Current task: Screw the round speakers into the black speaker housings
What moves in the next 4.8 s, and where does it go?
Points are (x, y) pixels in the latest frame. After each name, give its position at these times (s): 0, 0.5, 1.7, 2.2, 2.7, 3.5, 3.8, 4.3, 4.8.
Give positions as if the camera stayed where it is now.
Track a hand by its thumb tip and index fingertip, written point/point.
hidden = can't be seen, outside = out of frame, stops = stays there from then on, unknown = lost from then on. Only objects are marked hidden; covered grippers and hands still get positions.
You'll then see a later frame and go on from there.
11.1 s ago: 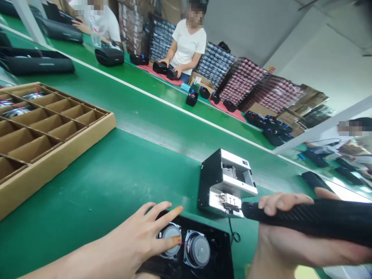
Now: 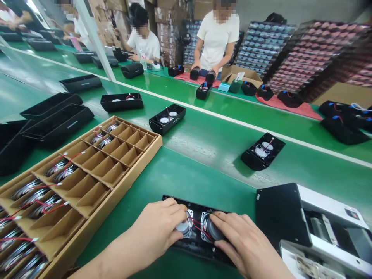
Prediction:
round silver speaker: (212, 227) (210, 227) (208, 228) outside stops
left hand: (180, 235)/(182, 227) (181, 237)/(185, 226) (184, 234)/(187, 224) (209, 261)/(214, 231) (195, 238)/(213, 226) outside outside outside outside

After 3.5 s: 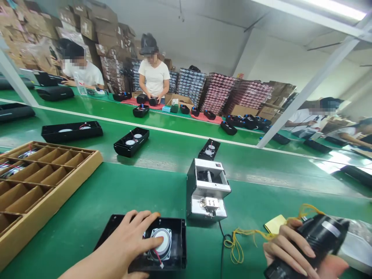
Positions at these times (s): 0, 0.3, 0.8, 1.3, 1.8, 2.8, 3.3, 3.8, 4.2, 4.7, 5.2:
black electric screwdriver: (305, 248) (287, 205) (257, 187) (253, 190) (234, 190) (203, 191) (201, 194) (190, 203) (255, 208) (268, 199) (257, 197)
left hand: (133, 266)/(161, 243) (141, 269)/(171, 243) (140, 267)/(171, 243) (153, 271)/(172, 243) (158, 273)/(173, 243) (150, 267)/(173, 242) (150, 265)/(173, 241) (146, 264)/(173, 240) (141, 273)/(170, 242) (131, 268)/(165, 248) (146, 270)/(172, 248)
right hand: (349, 259)/(300, 228) (366, 233)/(286, 180) (281, 205)/(237, 175) (279, 205)/(238, 172) unknown

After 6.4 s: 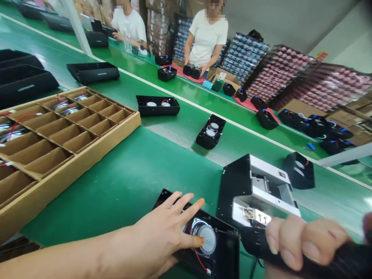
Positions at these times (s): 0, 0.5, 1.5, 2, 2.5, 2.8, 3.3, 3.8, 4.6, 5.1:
black electric screwdriver: hidden (265, 216) (262, 212) (302, 235) outside outside outside outside (261, 192) (256, 193)
left hand: (178, 260)/(204, 242) (183, 261)/(203, 241) (183, 261)/(203, 240) (177, 268)/(204, 240) (172, 221)/(182, 213) (176, 224)/(187, 217) (174, 227)/(187, 216) (172, 231)/(187, 219) (178, 230)/(192, 218) (178, 229)/(193, 219)

